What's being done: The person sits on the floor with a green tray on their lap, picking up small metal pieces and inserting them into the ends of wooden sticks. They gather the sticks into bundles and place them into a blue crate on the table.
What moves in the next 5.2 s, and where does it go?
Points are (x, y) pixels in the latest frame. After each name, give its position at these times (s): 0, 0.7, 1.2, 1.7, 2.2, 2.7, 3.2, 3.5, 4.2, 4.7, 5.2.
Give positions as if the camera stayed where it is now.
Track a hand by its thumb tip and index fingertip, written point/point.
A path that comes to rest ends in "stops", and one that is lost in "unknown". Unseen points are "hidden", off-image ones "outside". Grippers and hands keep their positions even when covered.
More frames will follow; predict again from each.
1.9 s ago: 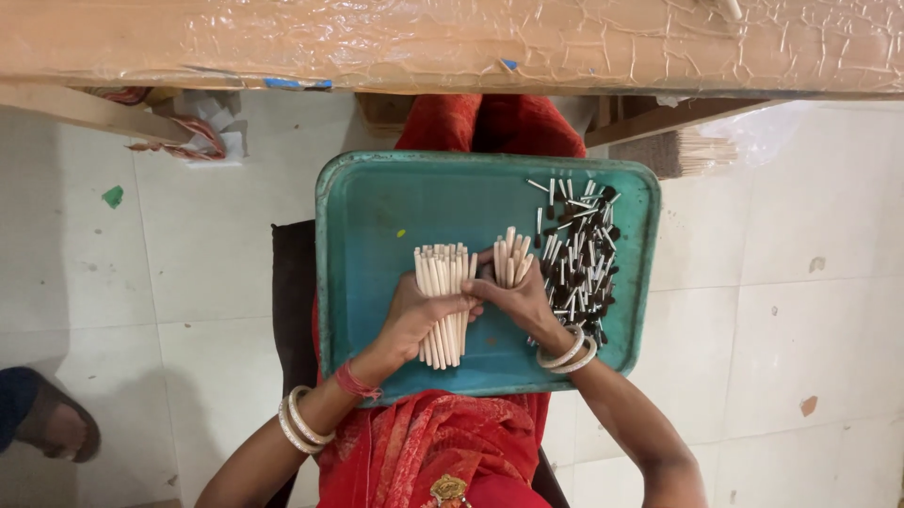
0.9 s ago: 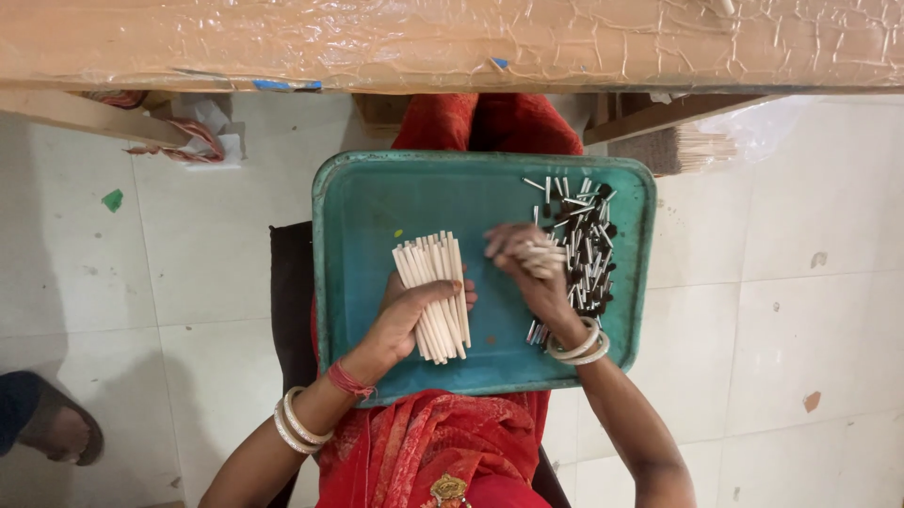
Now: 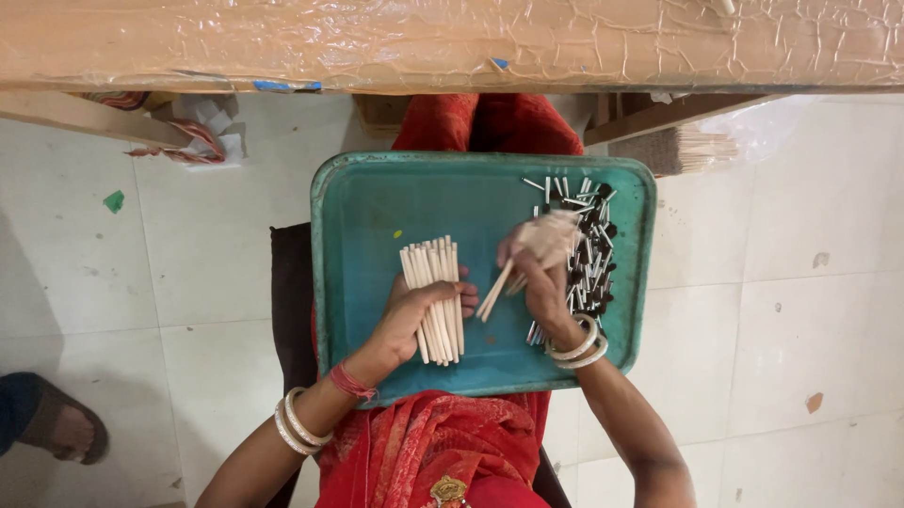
bundle of wooden sticks: (537, 247) (497, 310) (525, 288) (532, 250) (506, 262) (517, 244) (495, 323) (490, 328) (585, 268) (510, 260) (522, 260)
left hand: (457, 287)/(464, 271) (452, 278)/(453, 266) (449, 280)/(459, 266) (471, 301)/(470, 284) (473, 299)/(473, 288) (463, 291)/(471, 275) (457, 284)/(454, 274) (454, 277)/(450, 268) (453, 288)/(459, 266) (475, 303)/(480, 288) (465, 295)/(477, 285)
right hand: (511, 254)/(506, 248) (481, 311)/(461, 301) (491, 295)/(487, 285) (497, 266)/(504, 243) (477, 284)/(485, 265) (496, 257)/(504, 246) (477, 327)/(464, 314) (473, 336)/(460, 321) (537, 269)/(544, 260) (475, 285)/(484, 250) (491, 277)/(492, 259)

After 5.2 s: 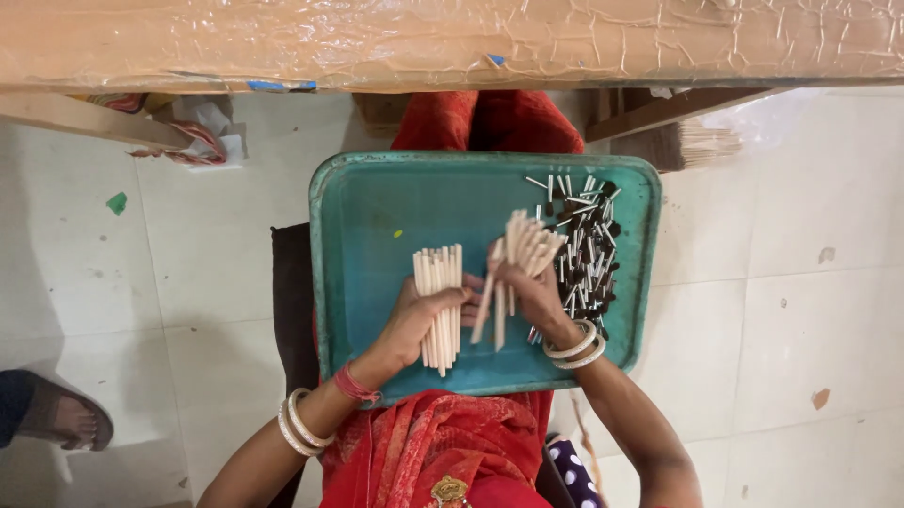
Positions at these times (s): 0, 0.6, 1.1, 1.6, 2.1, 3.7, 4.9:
bundle of wooden sticks: (521, 257) (515, 256) (511, 258) (507, 257) (504, 262) (499, 217) (545, 264)
left hand: (464, 293)/(476, 283) (473, 299)/(477, 285) (473, 301)/(479, 294) (476, 302)/(478, 295) (476, 307)/(478, 293) (456, 332)/(460, 327) (450, 286)/(463, 271)
right hand: (490, 275)/(491, 257) (477, 277)/(482, 254) (473, 279)/(483, 265) (468, 283)/(479, 263) (466, 285)/(474, 260) (475, 197)/(462, 189) (496, 263)/(514, 252)

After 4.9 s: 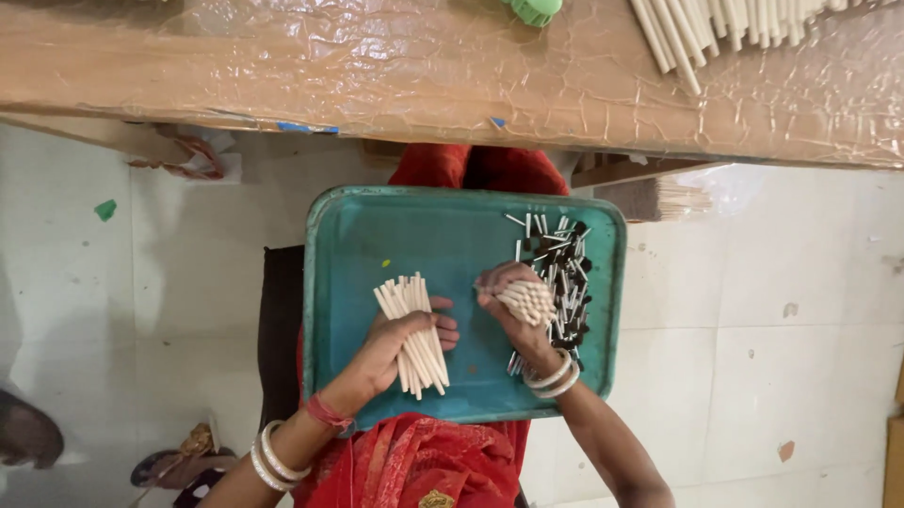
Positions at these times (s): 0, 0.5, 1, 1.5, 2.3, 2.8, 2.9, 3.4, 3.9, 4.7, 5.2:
bundle of wooden sticks: (412, 333) (410, 319) (406, 315) (402, 311) (411, 328) (410, 317) (412, 318) (427, 352) (423, 345) (402, 318) (407, 332)
bundle of wooden sticks: (523, 299) (522, 301) (494, 350) (541, 315) (540, 314) (475, 365) (473, 368) (524, 284) (491, 295) (498, 355) (563, 327)
left hand: (430, 316)/(445, 302) (428, 303)/(441, 285) (430, 301)/(433, 284) (420, 294)/(429, 282) (431, 315)/(443, 295) (437, 305)/(442, 292) (437, 304)/(441, 293) (450, 351)/(461, 336) (456, 343)/(454, 321) (412, 289)/(420, 290) (420, 312)/(428, 307)
right hand: (477, 296)/(494, 286) (465, 305)/(484, 294) (463, 339)/(456, 324) (488, 317)/(500, 300) (487, 316)/(499, 298) (452, 348)/(447, 333) (453, 357)/(444, 339) (483, 295)/(494, 276) (456, 327)/(467, 285) (485, 353)/(475, 339) (512, 341)/(530, 319)

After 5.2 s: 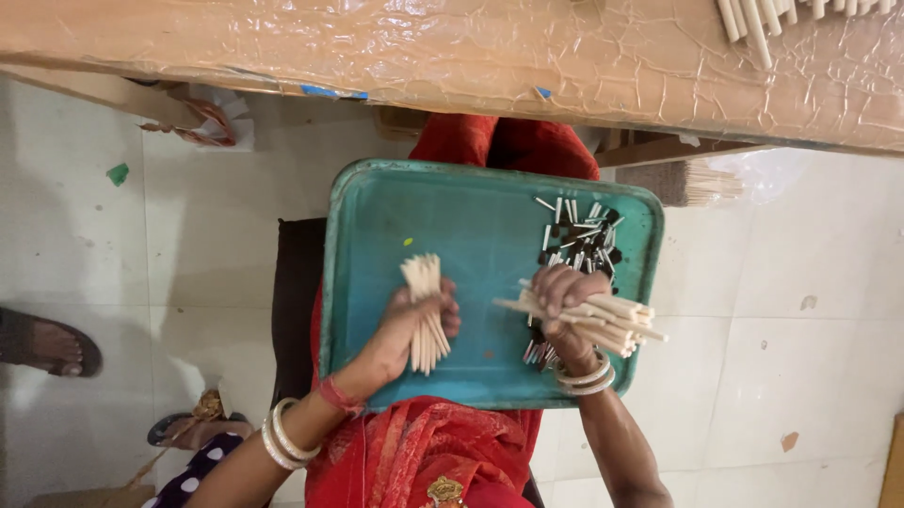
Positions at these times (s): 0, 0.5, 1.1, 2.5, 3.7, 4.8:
bundle of wooden sticks: (425, 312) (453, 332) (444, 321) (433, 304) (447, 303) (433, 294)
bundle of wooden sticks: (593, 316) (547, 266) (520, 273) (583, 306) (530, 278) (517, 301)
left hand: (439, 292)/(447, 287) (477, 333)/(483, 320) (470, 314)/(473, 309) (444, 289)/(463, 282) (464, 286)/(476, 288) (438, 270)/(461, 267)
right hand: (538, 328)/(559, 306) (500, 279)/(512, 260) (482, 301)/(495, 265) (530, 296)/(564, 281) (494, 286)/(517, 256) (501, 288)/(511, 267)

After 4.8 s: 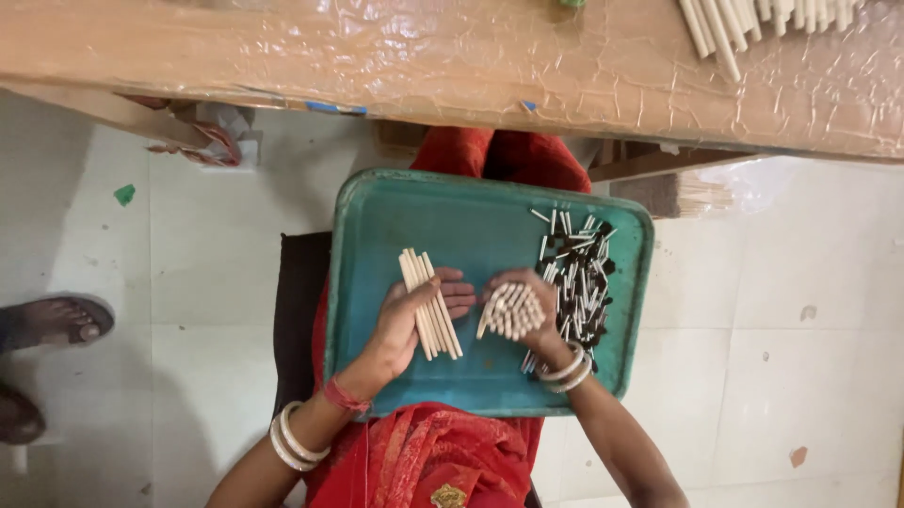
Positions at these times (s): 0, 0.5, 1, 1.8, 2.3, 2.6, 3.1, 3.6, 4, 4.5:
bundle of wooden sticks: (429, 303) (439, 307) (449, 304) (450, 308) (438, 320) (443, 285) (421, 267) (442, 306) (414, 322) (445, 348)
bundle of wooden sticks: (511, 309) (501, 361) (490, 297) (511, 286) (534, 332) (477, 385) (546, 293) (528, 346) (525, 341) (566, 340)
left hand: (434, 280)/(456, 277) (447, 284)/(471, 288) (458, 288)/(470, 288) (460, 309)/(463, 284) (446, 302)/(444, 285) (457, 279)/(456, 262) (425, 247)/(428, 233) (428, 291)/(420, 270) (409, 312)/(412, 296) (453, 342)/(439, 278)
right hand: (496, 296)/(505, 277) (464, 352)/(471, 339) (458, 309)/(472, 274) (475, 298)/(496, 263) (510, 327)/(517, 306) (458, 375)/(457, 368) (504, 303)/(537, 269) (494, 344)/(539, 309) (535, 334)/(549, 304) (555, 343)/(604, 296)

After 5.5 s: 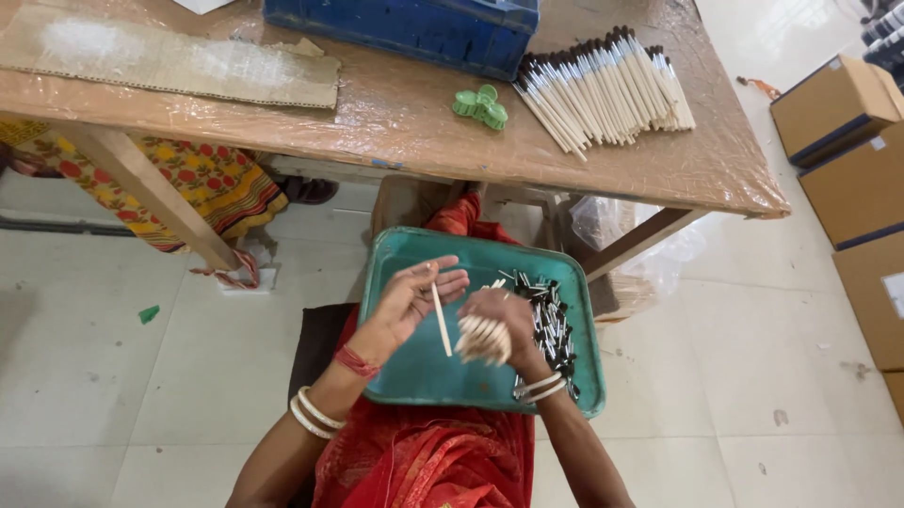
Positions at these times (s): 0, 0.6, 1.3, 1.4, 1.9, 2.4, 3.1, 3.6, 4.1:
bundle of wooden sticks: (484, 334) (469, 320) (486, 282) (479, 280) (469, 287) (449, 294) (390, 292) (399, 296) (389, 268)
green tray: (480, 323) (480, 323) (480, 323) (480, 323) (480, 323) (480, 323) (480, 323) (477, 305) (482, 289)
left hand: (432, 263)/(451, 261) (438, 287)/(455, 274) (498, 322)/(490, 255) (493, 311)/(484, 256) (482, 307)/(478, 280) (460, 307)/(462, 278) (390, 285)/(386, 273) (378, 292)/(377, 275) (354, 244)/(361, 221)
right hand: (482, 317)/(480, 304) (446, 343)/(452, 311) (478, 297)/(485, 261) (457, 299)/(471, 269) (465, 292)/(444, 300) (445, 332)/(428, 323) (379, 329)/(409, 263) (581, 299)/(596, 266) unknown

